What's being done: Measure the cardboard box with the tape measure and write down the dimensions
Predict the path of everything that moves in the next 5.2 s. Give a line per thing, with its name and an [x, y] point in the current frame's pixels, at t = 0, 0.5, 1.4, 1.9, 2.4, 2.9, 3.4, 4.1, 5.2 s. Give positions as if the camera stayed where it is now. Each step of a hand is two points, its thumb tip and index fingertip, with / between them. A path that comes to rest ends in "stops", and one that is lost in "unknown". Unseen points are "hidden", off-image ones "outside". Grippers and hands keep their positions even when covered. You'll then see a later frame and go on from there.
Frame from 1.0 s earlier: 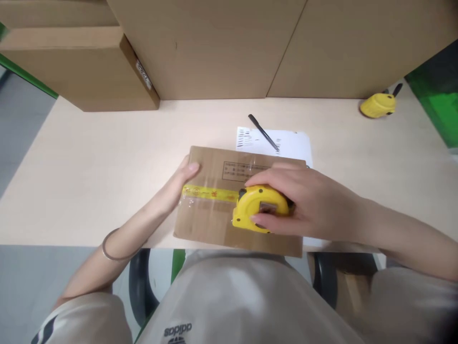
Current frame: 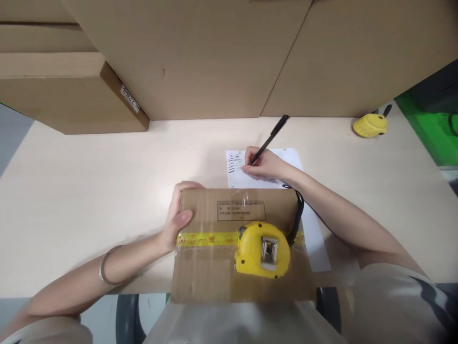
black pen: [268, 141] [265, 151] [272, 156] [268, 156] [269, 156] [270, 154] [270, 154] [271, 152] [273, 150]
right hand: [236, 168]/[248, 162] [232, 171]/[244, 171] [232, 172]/[246, 169] [232, 174]/[246, 173] [232, 174]/[248, 172] [234, 174]/[248, 171] [235, 173]/[248, 172] [236, 172]/[249, 170] [240, 171]/[252, 168]

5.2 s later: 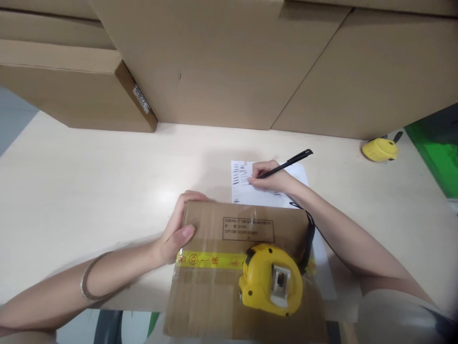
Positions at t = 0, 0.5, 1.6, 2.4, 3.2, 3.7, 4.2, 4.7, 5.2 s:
small SF Express cardboard box: [237, 265] [237, 265] [237, 262] [242, 294] [244, 261] [245, 264] [245, 266] [248, 240] [250, 249]
yellow tape measure: [271, 280] [271, 280] [271, 280] [191, 260] [364, 268] [375, 288] [254, 297] [377, 263] [417, 284]
black pen: [283, 165] [283, 163] [269, 175] stops
left hand: [188, 227]/[205, 203] [189, 227]/[206, 203] [190, 223]/[208, 216] [162, 217]/[210, 210] [188, 240]/[207, 217] [188, 241]/[207, 215] [166, 241]/[207, 212] [309, 336]/[304, 257] [301, 327]/[290, 258]
right hand: [247, 183]/[259, 182] [246, 182]/[258, 182] [281, 174]/[282, 182] [194, 269]/[164, 236] [338, 269]/[346, 249] [336, 288]/[333, 256] [228, 314]/[189, 263] [343, 272]/[339, 201] [371, 279]/[383, 232]

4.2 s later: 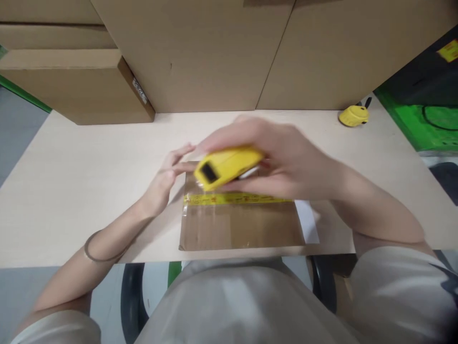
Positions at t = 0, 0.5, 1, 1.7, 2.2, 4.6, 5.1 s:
small SF Express cardboard box: [240, 208] [240, 189] [241, 192] [241, 192] [239, 198] [239, 198] [233, 192]
yellow tape measure: [229, 166] [315, 159] [341, 170] [329, 177] [325, 224] [313, 235] [333, 182]
left hand: [174, 180]/[204, 168] [288, 240]/[285, 194] [280, 231]/[272, 195] [275, 219]/[274, 193] [276, 268]/[257, 250] [249, 277]/[267, 278] [173, 172]/[195, 176]
right hand: [218, 190]/[190, 157] [297, 173]/[293, 130] [321, 183]/[323, 145] [316, 194]/[314, 158] [323, 231]/[310, 221] [314, 240]/[288, 238] [330, 196]/[322, 192]

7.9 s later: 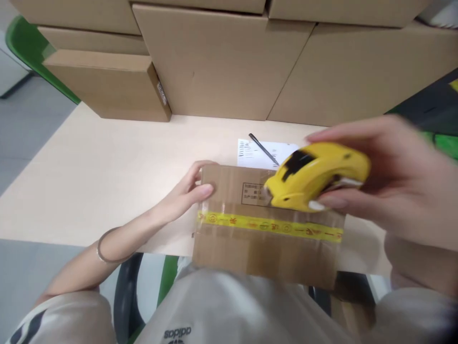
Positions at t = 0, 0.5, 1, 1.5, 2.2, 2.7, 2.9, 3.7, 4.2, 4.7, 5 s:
small SF Express cardboard box: [268, 225] [256, 217] stops
black pen: [264, 150] [264, 150] [261, 140] [280, 145] [288, 136] [279, 141] [279, 141] [281, 140] stops
left hand: [206, 186]/[216, 165] [216, 176]/[221, 161] [216, 175]/[223, 169] [217, 174]/[226, 168] stops

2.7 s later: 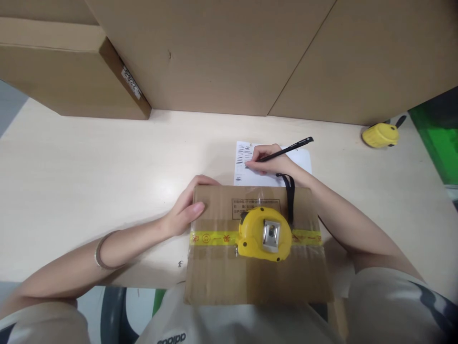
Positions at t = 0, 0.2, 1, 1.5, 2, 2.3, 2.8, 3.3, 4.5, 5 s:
black pen: [283, 152] [283, 151] [285, 149] [287, 149] [287, 147] [287, 147] [287, 146] [287, 145] [263, 138] [260, 156]
left hand: [203, 205]/[218, 189] [203, 205]/[218, 188] [203, 205]/[217, 189] [202, 206]/[217, 188] [202, 206]/[218, 189] [202, 206]/[218, 189] [203, 207]/[219, 190] [203, 206]/[219, 188] [202, 205]/[216, 188] [195, 203]/[209, 198]
right hand: [240, 168]/[257, 165] [240, 167]/[258, 164] [244, 166]/[260, 164] [242, 169]/[259, 166] [242, 168]/[259, 164] [243, 167]/[261, 164] [246, 167]/[262, 163] [247, 167]/[263, 163] [260, 158]/[279, 162] [286, 219]/[258, 195]

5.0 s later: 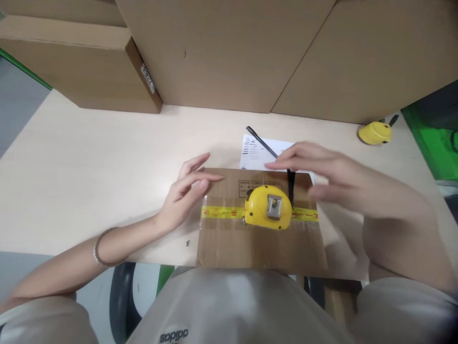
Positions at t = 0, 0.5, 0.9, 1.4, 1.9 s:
small SF Express cardboard box: [258, 226] [259, 230] [260, 237] [261, 216] [262, 219]
yellow tape measure: [268, 208] [264, 199] [226, 204] [273, 206] [329, 208]
left hand: [205, 182]/[217, 179] [193, 180]/[219, 179] [189, 184]/[219, 175] [207, 204]/[217, 178] [197, 190]/[217, 177]
right hand: [286, 190]/[262, 173] [253, 229]/[241, 177] [222, 218]/[200, 194] unknown

